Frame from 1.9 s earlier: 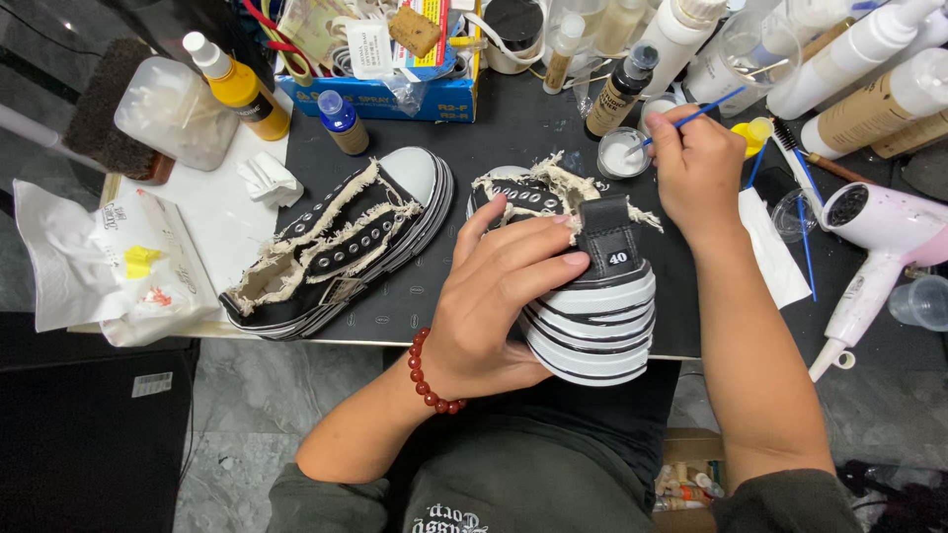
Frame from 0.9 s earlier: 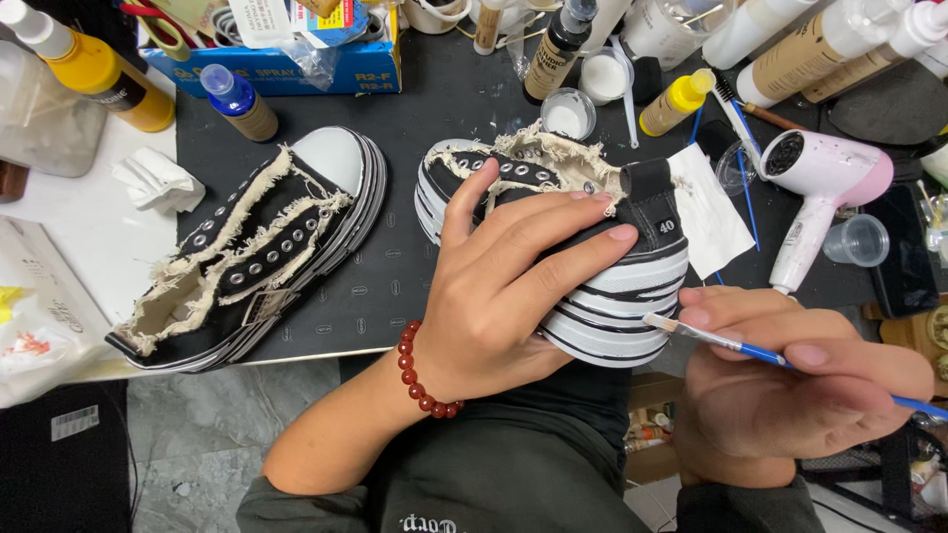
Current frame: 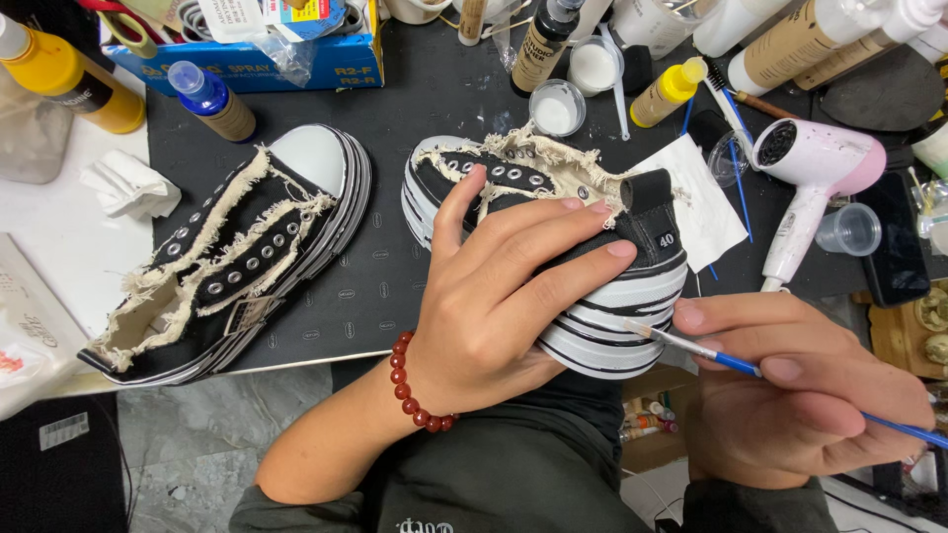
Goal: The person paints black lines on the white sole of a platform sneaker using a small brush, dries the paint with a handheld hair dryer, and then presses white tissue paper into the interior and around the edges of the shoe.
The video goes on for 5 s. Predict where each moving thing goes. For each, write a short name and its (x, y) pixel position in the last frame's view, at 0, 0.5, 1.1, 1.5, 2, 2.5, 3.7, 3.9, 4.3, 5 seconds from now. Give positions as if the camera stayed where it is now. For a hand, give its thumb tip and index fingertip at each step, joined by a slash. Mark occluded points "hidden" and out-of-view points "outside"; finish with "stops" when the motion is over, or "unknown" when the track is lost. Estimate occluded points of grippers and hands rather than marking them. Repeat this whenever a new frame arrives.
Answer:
black platform sneaker with frayed trim: (560, 244) (567, 242) (571, 247) (571, 259) (569, 275) (561, 278) (616, 251) (610, 251) (608, 253) (585, 282)
small blue paintbrush: (785, 381) (786, 378) (815, 371) (839, 374) (845, 356) (819, 311) (850, 404) (840, 400) (863, 398) (887, 371)
left hand: (576, 312)/(621, 254) (578, 311)/(627, 251) (590, 317)/(618, 255) (600, 329)/(598, 268) (596, 355)/(586, 297) (570, 362)/(553, 308) (632, 339)/(681, 265) (622, 341)/(676, 266) (615, 342)/(664, 269) (600, 360)/(589, 295)
right hand: (823, 428)/(797, 357) (814, 414)/(790, 349) (846, 397)/(797, 335) (856, 389)/(795, 333) (844, 365)/(770, 327) (791, 312)/(729, 296) (853, 421)/(817, 380) (829, 411)/(804, 373) (902, 437)/(843, 380) (874, 380)/(810, 342)

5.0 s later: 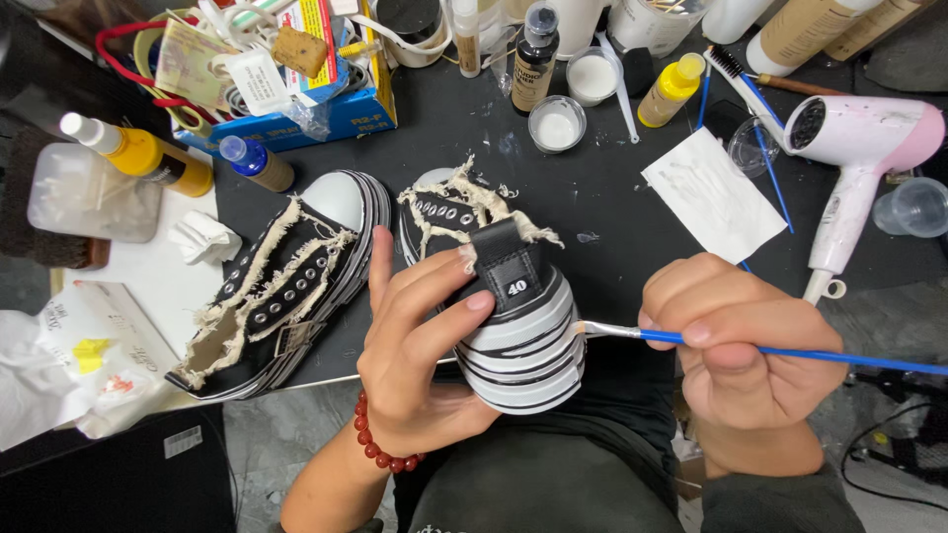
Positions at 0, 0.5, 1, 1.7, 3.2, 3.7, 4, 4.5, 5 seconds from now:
black platform sneaker with frayed trim: (496, 286) (451, 296) (428, 298) (418, 306) (438, 314) (438, 318) stops
small blue paintbrush: (758, 349) (682, 299) (622, 275) (593, 256) (579, 88) (631, 89) (613, 285) (559, 312) (559, 315)
left hand: (531, 356)/(481, 296) (481, 375)/(399, 325) (454, 403)/(353, 341) (424, 396)/(310, 362) (430, 413)/(335, 357) (438, 412)/(343, 356) (440, 422)/(342, 357) (443, 422)/(347, 361) (446, 429)/(353, 360)
right hand: (733, 358)/(702, 327) (643, 318)/(613, 302) (587, 301)/(560, 294) (570, 264)/(552, 273) (556, 103)/(568, 111) (635, 63)/(632, 80) (623, 266)/(601, 290) (551, 313)/(530, 335) (550, 319)/(526, 337)

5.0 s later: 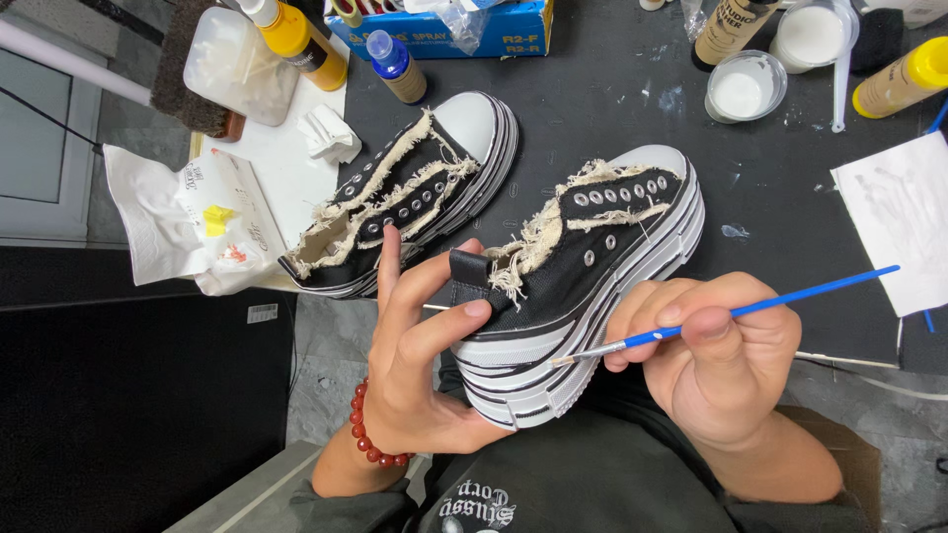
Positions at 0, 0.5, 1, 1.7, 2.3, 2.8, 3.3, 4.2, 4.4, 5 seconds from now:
small blue paintbrush: (726, 315) (729, 305) (738, 288) (760, 269) (787, 279) (751, 340) (756, 333) (778, 274) (783, 265) (826, 317)
left hand: (545, 397)/(477, 304) (543, 394)/(476, 305) (541, 397)/(474, 311) (540, 387)/(470, 306) (543, 394)/(476, 308) (555, 390)/(491, 301) (550, 399)/(492, 301) (551, 388)/(485, 298) (557, 381)/(483, 295) (554, 391)/(494, 302)
right hand: (715, 317)/(669, 328) (717, 302)/(677, 319) (731, 283)/(688, 300) (745, 256)/(706, 277) (788, 270)/(738, 291) (733, 348)/(682, 344) (731, 332)/(685, 334) (757, 260)/(718, 280) (755, 252)/(717, 272) (796, 293)/(760, 292)

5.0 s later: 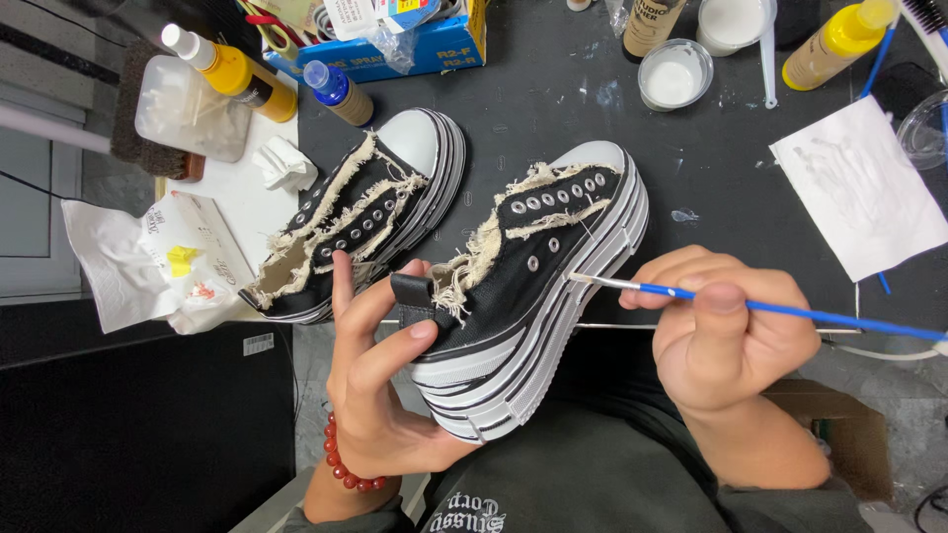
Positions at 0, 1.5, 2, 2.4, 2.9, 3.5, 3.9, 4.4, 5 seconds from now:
black platform sneaker with frayed trim: (521, 290) (538, 306) (574, 324) (615, 338) (657, 356) (661, 371) (546, 341) (513, 313) (535, 302)
small blue paintbrush: (755, 306) (712, 493) outside outside outside outside outside (727, 202) (713, 183)
left hand: (507, 401)/(427, 322) (537, 422)/(461, 345) (587, 430)/(534, 362) (637, 453)/(605, 381) (681, 459)/(688, 410) (672, 465)/(679, 386) (530, 433)/(464, 349) (509, 381)/(475, 389) (536, 369)/(530, 396)
right hand: (724, 285)/(696, 286) (686, 442)/(685, 406) outside/(724, 498) outside outside outside/(938, 499) outside (703, 171)/(715, 152) (711, 182)/(696, 158)

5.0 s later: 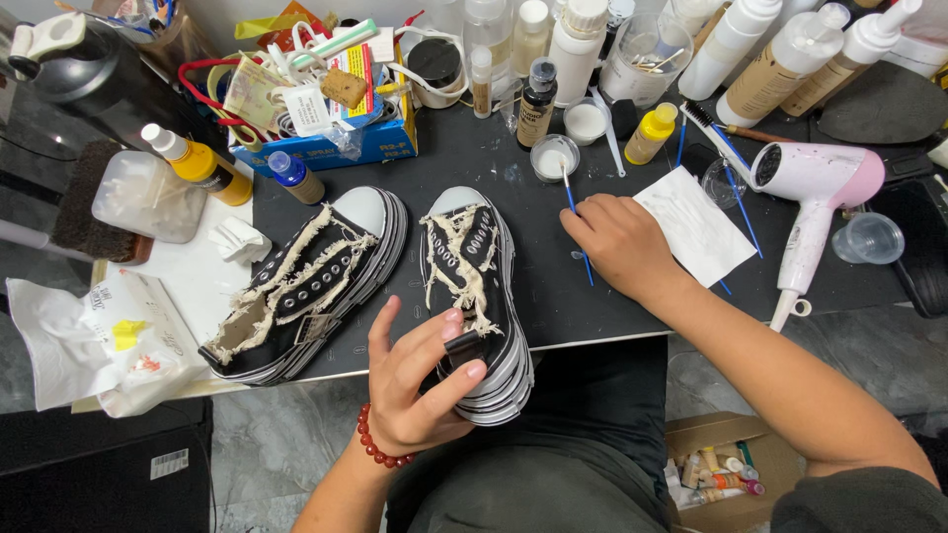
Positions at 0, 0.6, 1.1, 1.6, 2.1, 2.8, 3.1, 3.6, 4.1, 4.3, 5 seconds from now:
black platform sneaker with frayed trim: (474, 303) (456, 298) (466, 308) (466, 305) (447, 309) (412, 310) (412, 311) (429, 303) (467, 301) (470, 297) (476, 286)
small blue paintbrush: (578, 222) (524, 243) stops
pink and white hair dryer: (815, 187) (815, 187) (807, 183) (889, 173) (676, 281) (558, 273) (536, 279) (590, 311) (665, 350) (690, 348) (696, 380)
left hand: (481, 366)/(479, 365) (487, 370)/(437, 315) (496, 380)/(474, 352) (480, 373)/(444, 344) (474, 386)/(402, 352) (414, 400)/(331, 376) (422, 398)/(344, 371) (456, 382)/(384, 341) (504, 385)/(460, 326) (512, 377)/(466, 315) (523, 361)/(480, 283)
right hand: (582, 231)/(568, 215) (591, 230)/(569, 205) (760, 258)/(820, 242) (819, 263)/(856, 247) (650, 340)/(699, 300) (552, 315)/(589, 293) (543, 315)/(582, 295) (570, 337)/(602, 293) (631, 404)/(693, 320) (655, 364)/(709, 304) (706, 359)/(763, 295)

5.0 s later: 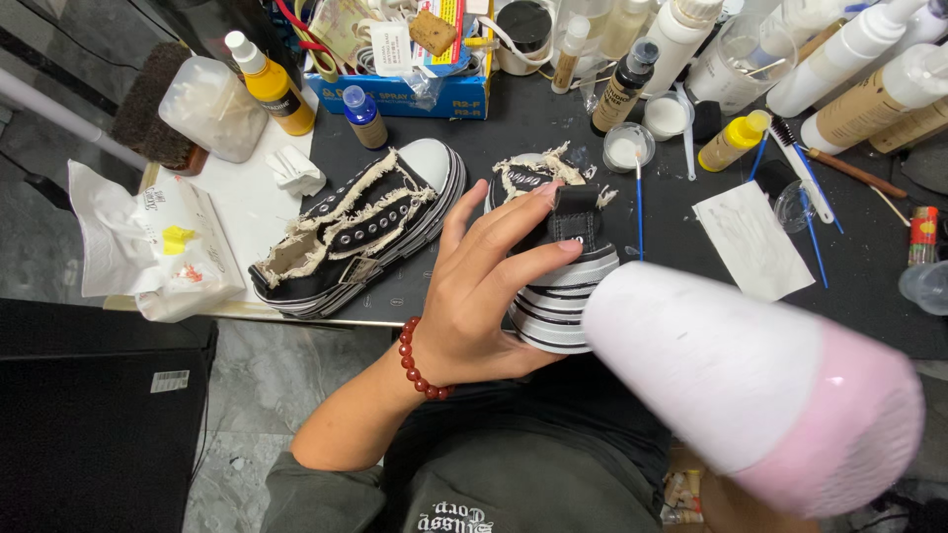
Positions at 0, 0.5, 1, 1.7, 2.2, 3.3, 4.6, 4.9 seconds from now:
black platform sneaker with frayed trim: (551, 252) (526, 236) (529, 236) (518, 257) (529, 276) (533, 238) stops
pink and white hair dryer: (752, 388) (796, 346) (739, 341) (742, 409) (684, 437) (590, 440) (526, 427) (598, 451)
left hand: (584, 335)/(572, 245) (540, 317)/(505, 223) (550, 316)/(518, 218) (525, 340)/(495, 262) (540, 371)/(512, 330) (489, 318)/(490, 288) (478, 274)/(473, 269) (481, 278)/(473, 273)
right hand: (771, 370)/(845, 318) (769, 371)/(845, 319) (750, 359)/(819, 308) (725, 402)/(785, 345) (659, 425)/(686, 382) (585, 407)/(608, 401) (549, 406)/(559, 396) (601, 410)/(613, 403)

